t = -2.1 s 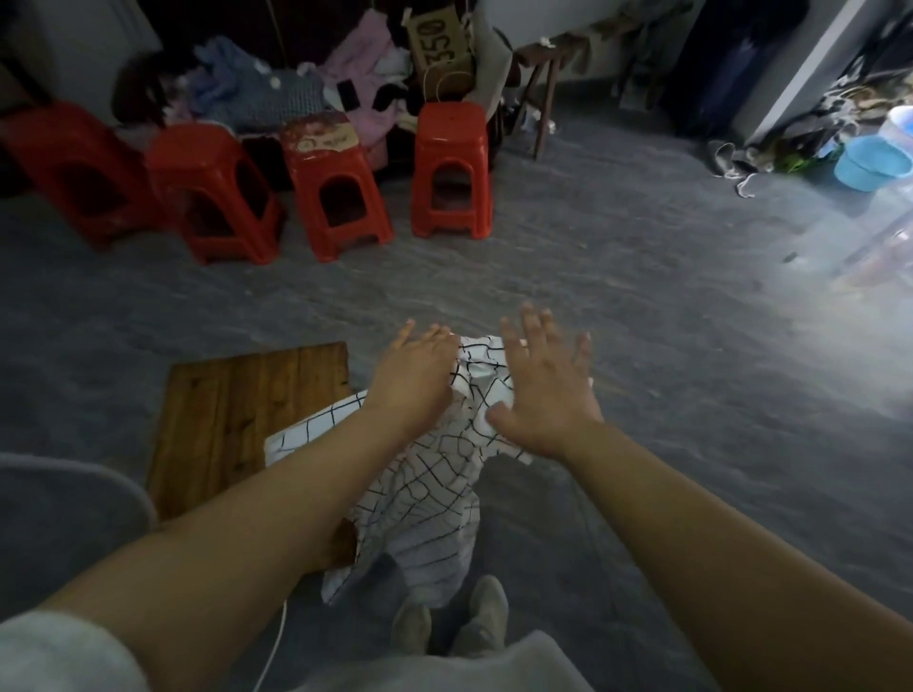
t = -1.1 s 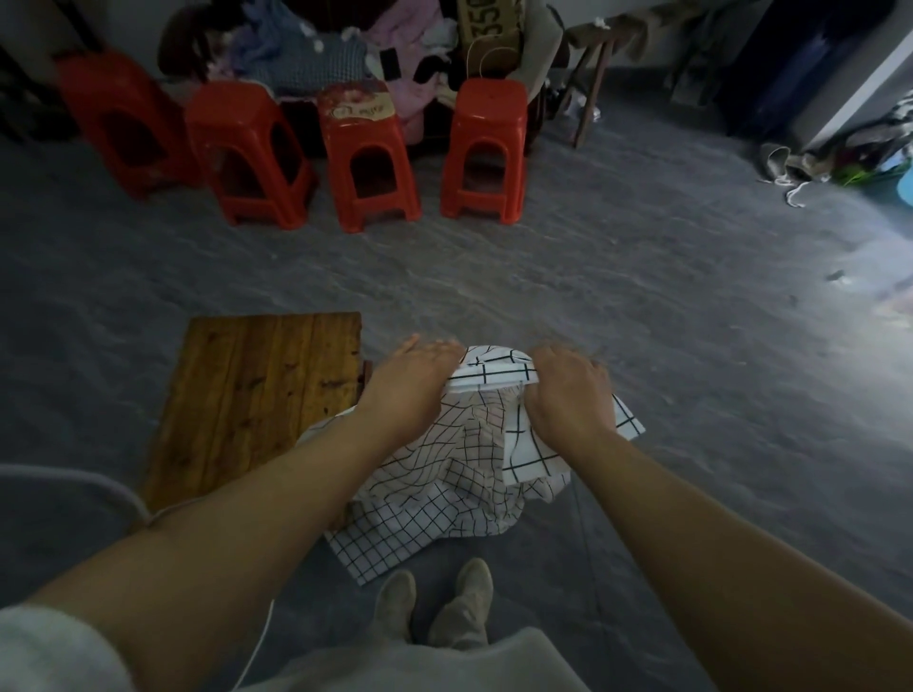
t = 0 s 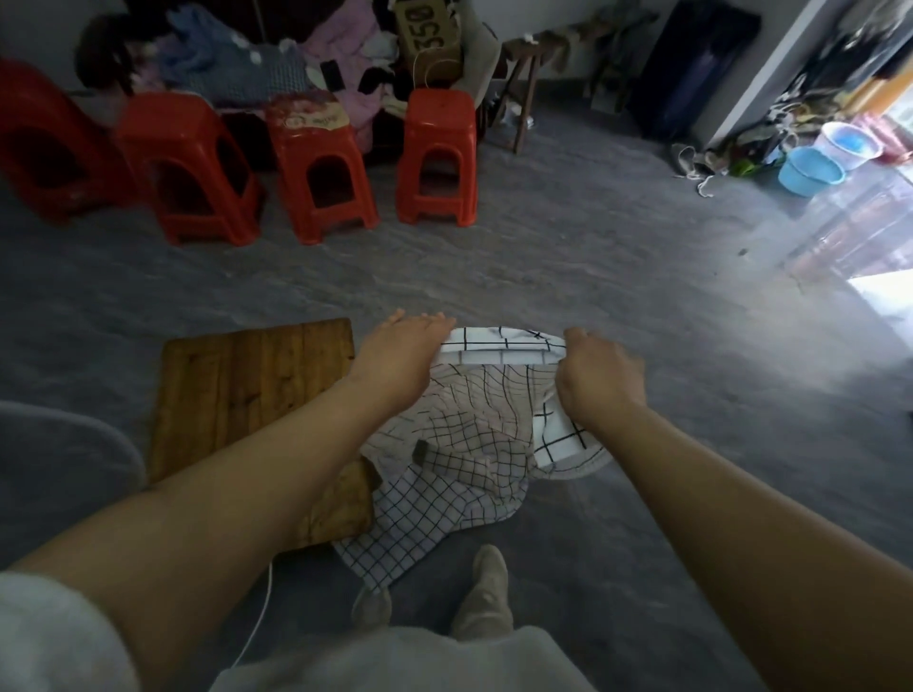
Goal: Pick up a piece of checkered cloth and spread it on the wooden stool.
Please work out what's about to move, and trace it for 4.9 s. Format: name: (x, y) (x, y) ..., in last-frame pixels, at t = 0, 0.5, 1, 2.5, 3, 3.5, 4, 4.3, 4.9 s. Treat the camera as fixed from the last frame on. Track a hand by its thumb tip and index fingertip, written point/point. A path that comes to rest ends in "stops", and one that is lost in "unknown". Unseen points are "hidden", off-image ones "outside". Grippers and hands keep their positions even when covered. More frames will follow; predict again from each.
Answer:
white checkered cloth: (464, 435) (429, 464) (496, 444) (513, 365) (422, 236) (278, 10) (260, 169) (324, 216) (449, 226)
left hand: (410, 356)/(452, 307) (385, 393)/(434, 351) (438, 351)/(484, 325) (436, 256)/(481, 220) (334, 109)/(357, 71) outside (188, 64)/(214, 44) (297, 133)/(322, 123) (430, 152)/(436, 160)
right hand: (577, 358)/(570, 354) (562, 409)/(558, 403) (666, 373)/(656, 367) (683, 250)/(677, 220) (554, 37)/(542, 35) outside outside (499, 80)/(489, 78) (607, 129)/(598, 118)

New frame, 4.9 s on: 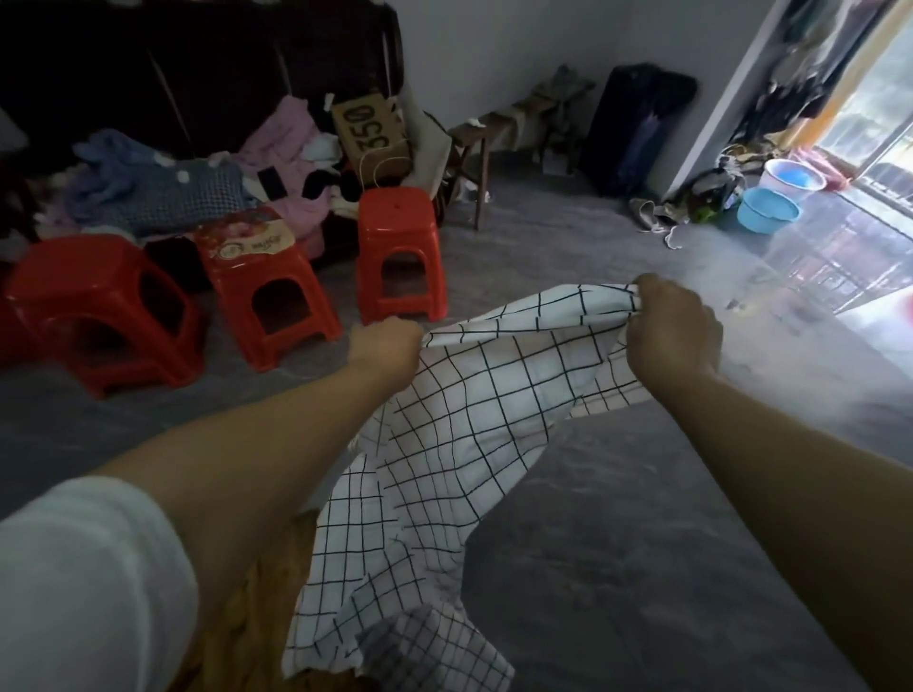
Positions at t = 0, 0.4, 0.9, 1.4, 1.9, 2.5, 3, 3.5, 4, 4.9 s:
white checkered cloth: (449, 464) (520, 319) (312, 426) (89, 587) outside outside outside outside outside outside
left hand: (404, 346)/(413, 350) (416, 165)/(429, 167) (75, 164)/(100, 158) outside outside outside outside outside outside outside
right hand: (655, 321)/(641, 307) (749, 164)/(734, 160) (380, 214)/(380, 215) (146, 607)/(136, 583) outside outside outside outside outside outside

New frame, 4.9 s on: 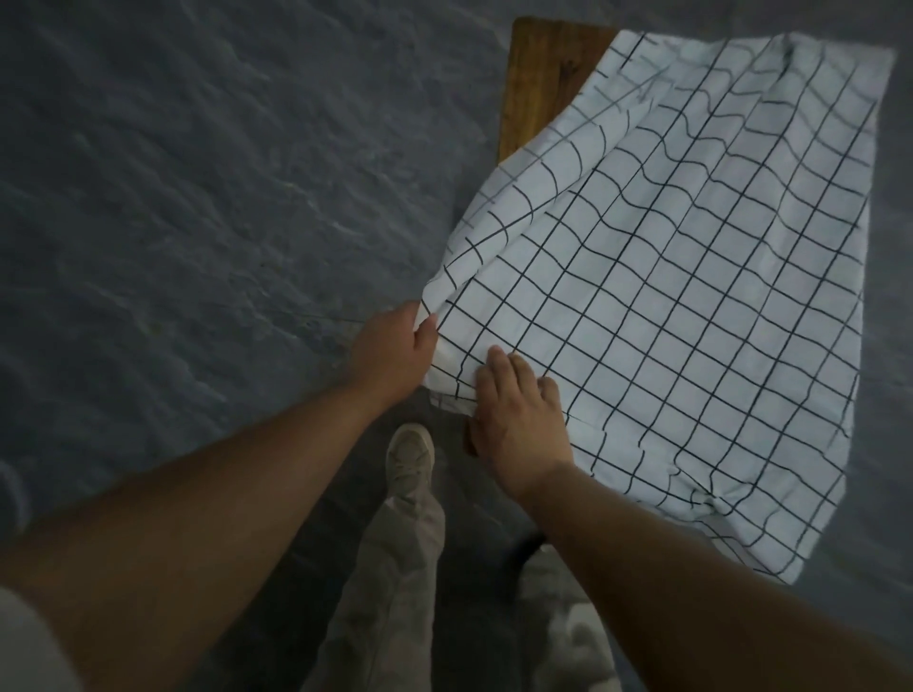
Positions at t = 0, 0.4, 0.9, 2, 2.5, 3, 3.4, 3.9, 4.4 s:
white checkered cloth: (678, 293) (668, 288) (656, 286) (658, 336) (680, 278) (718, 247) (717, 202) (692, 147) (692, 127)
left hand: (432, 312)/(421, 329) (413, 325)/(429, 369) (385, 290)/(433, 301) (383, 427)/(373, 423) (448, 273)/(393, 235) (616, 178)/(579, 125) (610, 138)/(608, 135) (556, 93)/(551, 80) outside/(574, 2)
right hand: (471, 429)/(480, 365) (486, 397)/(488, 362) (468, 394)/(469, 336) (450, 525)/(456, 446) (455, 384)/(481, 347) (654, 189)/(654, 169) (663, 114)/(659, 105) (620, 24)/(653, 27) (605, 54)/outside

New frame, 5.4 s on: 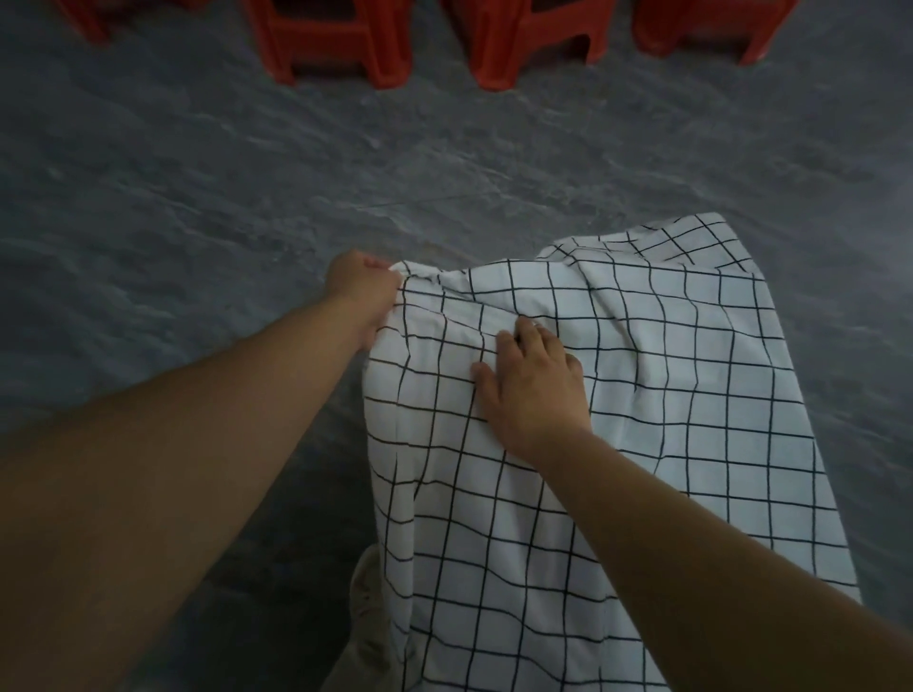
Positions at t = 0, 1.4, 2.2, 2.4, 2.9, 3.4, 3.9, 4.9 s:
white checkered cloth: (606, 435) (590, 526) (588, 600) (580, 594) (620, 599) (610, 589) (621, 589) (628, 627)
left hand: (396, 277)/(392, 268) (326, 422)/(320, 410) outside/(406, 650) outside/(384, 675) outside outside outside outside
right hand: (480, 360)/(504, 332) (400, 638)/(411, 536) outside/(641, 622) outside/(644, 634) outside (854, 690)/(890, 663) outside outside

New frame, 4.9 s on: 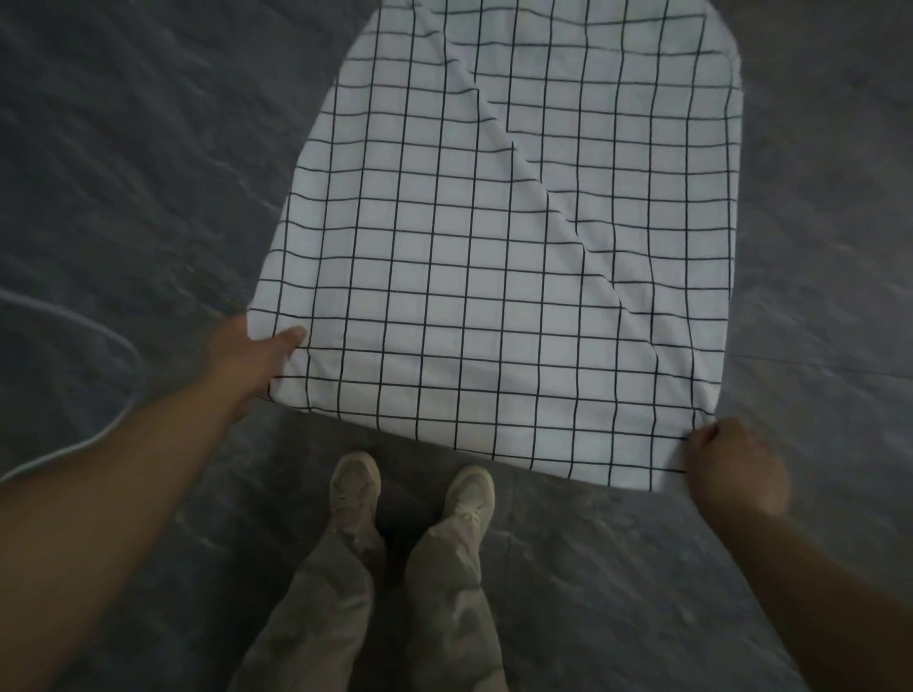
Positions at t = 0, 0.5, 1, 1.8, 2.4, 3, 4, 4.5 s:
white checkered cloth: (514, 235) (520, 235) (521, 221) (525, 223) (514, 235) (532, 218) (500, 132) (497, 86)
left hand: (303, 327)/(287, 316) (301, 326)/(291, 330) (313, 339)/(300, 331) (307, 341)/(295, 332) (290, 353)/(247, 336) (430, 333)/(393, 274) (353, 30)/(337, 13) outside
right hand: (711, 428)/(718, 451) (706, 438)/(702, 462) (715, 407)/(718, 431) (700, 419)/(717, 431) (699, 436)/(728, 442) (572, 346)/(619, 306) (415, 130)/(473, 93) (420, 130)/(471, 86)

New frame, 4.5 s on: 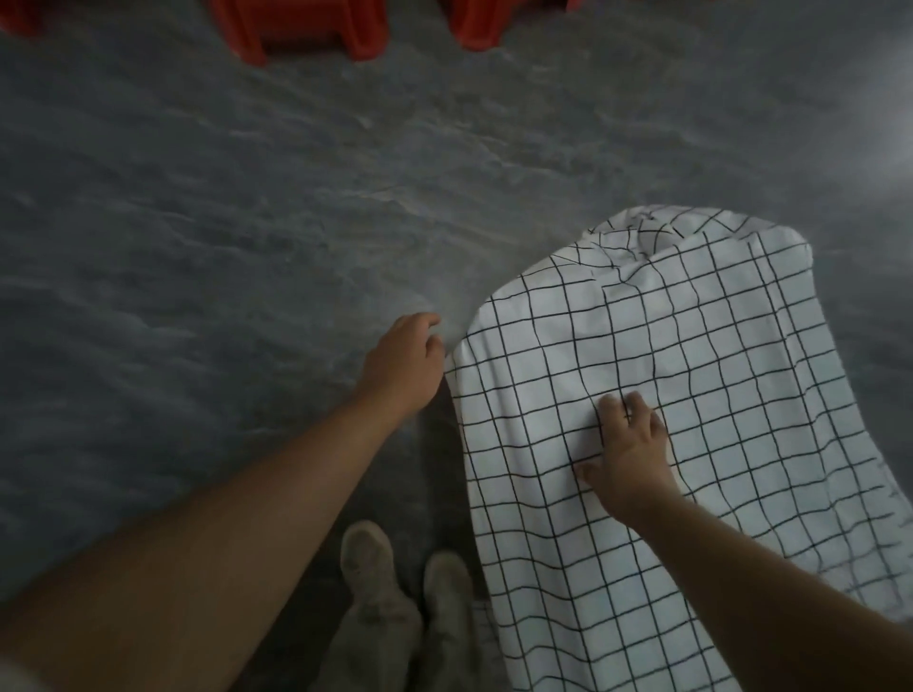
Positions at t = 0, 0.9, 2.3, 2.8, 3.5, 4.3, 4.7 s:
white checkered cloth: (678, 442) (683, 350) (668, 359) (703, 388) (719, 384) (737, 384) (746, 417)
left hand: (434, 334)/(433, 318) (536, 263)/(541, 282) (441, 273)/(412, 261) (567, 305)/(577, 274) (570, 272)/(579, 243) (626, 228)/(661, 214) (659, 211)/(739, 227)
right hand: (581, 466)/(605, 399) (558, 246)/(592, 243) (541, 265)/(571, 246) (585, 314)/(635, 295) (577, 304)/(631, 288) (574, 296)/(635, 290) (613, 257)/(659, 300)

